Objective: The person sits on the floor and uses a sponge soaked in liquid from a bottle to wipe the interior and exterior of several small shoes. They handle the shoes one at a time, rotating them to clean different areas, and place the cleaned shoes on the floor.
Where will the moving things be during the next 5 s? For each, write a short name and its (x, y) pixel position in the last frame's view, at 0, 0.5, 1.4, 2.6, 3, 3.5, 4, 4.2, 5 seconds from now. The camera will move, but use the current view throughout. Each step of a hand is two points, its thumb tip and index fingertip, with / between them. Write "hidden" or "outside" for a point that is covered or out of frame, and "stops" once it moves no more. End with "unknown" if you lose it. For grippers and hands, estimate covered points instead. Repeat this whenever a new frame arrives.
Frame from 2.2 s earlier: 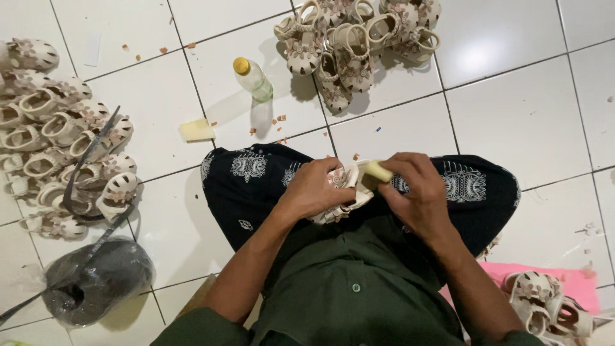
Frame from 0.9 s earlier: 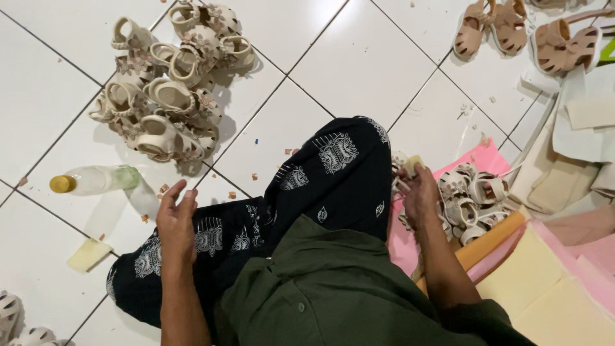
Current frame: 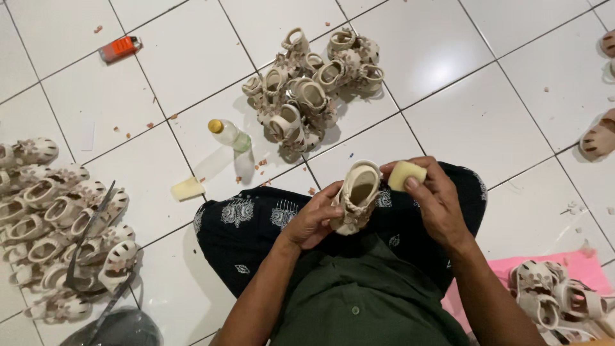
small yellow sponge: (406, 176) (380, 212) (389, 180) (368, 202) (387, 175) (376, 188) (366, 199) (361, 195) (375, 191)
cream toddler sandal with flowers: (357, 197) (352, 199) (348, 210) (348, 224) (347, 217) (336, 212) (332, 210) (333, 211) (320, 204)
left hand: (342, 208)/(357, 182) (343, 201)/(362, 185) (356, 206)/(356, 200) (359, 222)/(356, 219) (355, 214)/(356, 215) (343, 210)/(344, 210) (340, 209)/(335, 206) (341, 211)/(335, 209) (327, 198)/(327, 198)
right hand: (407, 178)/(395, 169) (383, 214)/(369, 197) (389, 188)/(390, 171) (376, 213)/(374, 197) (381, 183)/(384, 169) (377, 201)/(373, 181) (374, 211)/(363, 199) (366, 206)/(358, 193) (381, 203)/(374, 189)

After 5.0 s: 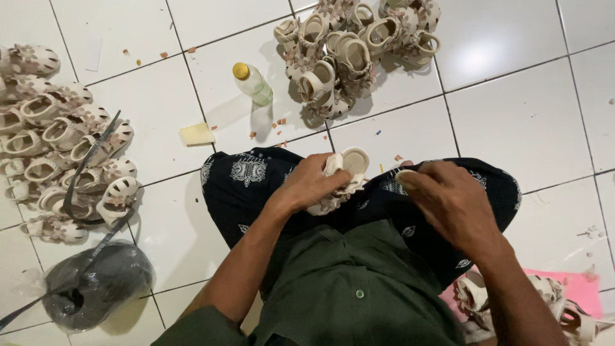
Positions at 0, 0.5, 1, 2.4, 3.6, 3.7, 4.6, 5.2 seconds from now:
small yellow sponge: (406, 178) (512, 227) (580, 334) (422, 187) (419, 186) (418, 186) (409, 190) (389, 200)
cream toddler sandal with flowers: (341, 180) (332, 47) stops
cream toddler sandal with flowers: hidden hidden (559, 322) (370, 191) (366, 193) (365, 194) (356, 196) (354, 198)
left hand: (349, 175)/(347, 174) (298, 71)/(292, 58) (360, 149)/(358, 136) (362, 189)/(368, 167) (370, 191)/(359, 175) (370, 191)/(359, 175) (364, 197)/(350, 178) (360, 200)/(348, 182)
right hand: (409, 192)/(405, 176) (514, 238)/(525, 227) (578, 326)/(592, 339) (423, 188)/(416, 172) (415, 192)/(422, 172) (414, 192)/(423, 172) (407, 195)/(410, 178) (392, 210)/(389, 193)

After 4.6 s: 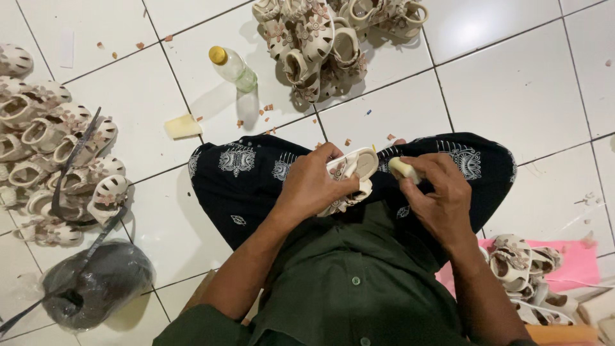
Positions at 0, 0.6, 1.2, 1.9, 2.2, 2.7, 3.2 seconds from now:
small yellow sponge: (403, 170) (382, 182) (375, 180) (376, 171) (379, 167) (392, 157) (422, 149)
cream toddler sandal with flowers: (348, 180) (345, 183) (347, 188) (351, 186) (345, 181) (328, 154) (354, 17)
left hand: (355, 180)/(340, 161) (351, 184)/(338, 166) (357, 192)/(343, 173) (360, 188)/(347, 168) (353, 183)/(340, 163) (334, 140)/(329, 136) (316, 5)/(325, 6)
right hand: (401, 175)/(403, 157) (386, 192)/(382, 175) (380, 187)/(377, 172) (382, 183)/(378, 166) (383, 178)/(379, 161) (391, 164)/(391, 147) (420, 156)/(427, 136)

